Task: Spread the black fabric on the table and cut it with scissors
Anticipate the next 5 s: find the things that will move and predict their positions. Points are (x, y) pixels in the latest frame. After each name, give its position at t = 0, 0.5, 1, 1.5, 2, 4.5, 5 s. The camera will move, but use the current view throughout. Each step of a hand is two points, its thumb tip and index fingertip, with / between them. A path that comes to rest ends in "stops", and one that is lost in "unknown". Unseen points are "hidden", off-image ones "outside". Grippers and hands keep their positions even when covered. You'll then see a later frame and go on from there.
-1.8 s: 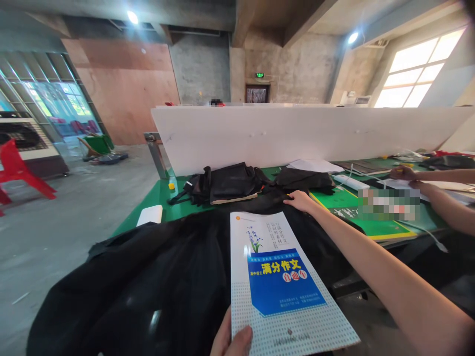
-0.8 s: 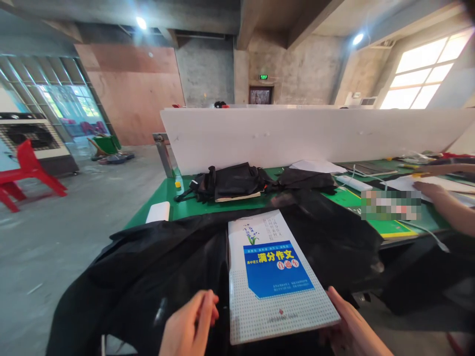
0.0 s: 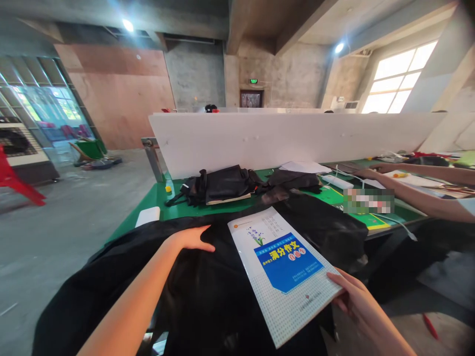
large black fabric: (208, 277) (217, 258) (205, 264) (209, 258) hidden hidden hidden
white and blue book: (282, 267) (282, 264) (262, 263) (261, 254) (263, 246) (263, 253) (240, 265)
left hand: (213, 244)/(212, 224) (218, 205)/(215, 197) (218, 207)/(218, 207) (197, 243)/(200, 240) unknown
right hand: (328, 271)/(321, 268) (328, 278)/(319, 271) (307, 288)/(297, 281) (298, 275)/(289, 276) (298, 273)/(297, 272) (288, 260)/(296, 270) (242, 310)/(219, 299)

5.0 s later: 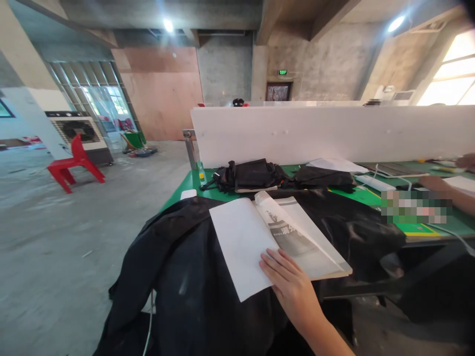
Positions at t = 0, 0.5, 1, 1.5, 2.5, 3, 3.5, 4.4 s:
large black fabric: hidden (199, 252) (180, 232) (199, 238) (197, 231) (200, 227) (198, 223) (202, 225)
right hand: (276, 276)/(257, 262) (281, 282)/(271, 247) (300, 273)/(268, 255) (318, 277)/(282, 256) (254, 240)/(252, 221) stops

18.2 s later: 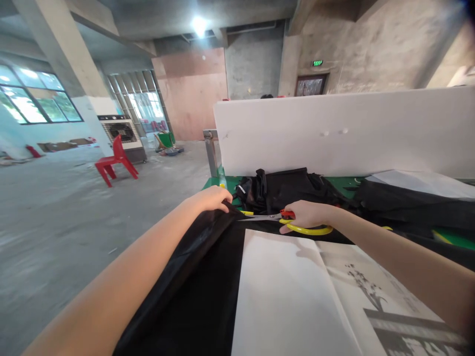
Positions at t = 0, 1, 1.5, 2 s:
red and yellow scissors: (284, 220) (268, 215) (257, 215) (245, 215)
left hand: (229, 211)/(230, 207) (226, 200)/(224, 201) (225, 196)/(223, 198) (224, 193)/(222, 195)
right hand: (284, 231)/(291, 224) (266, 226)/(274, 223) (254, 225)/(267, 221) (243, 226)/(254, 222)

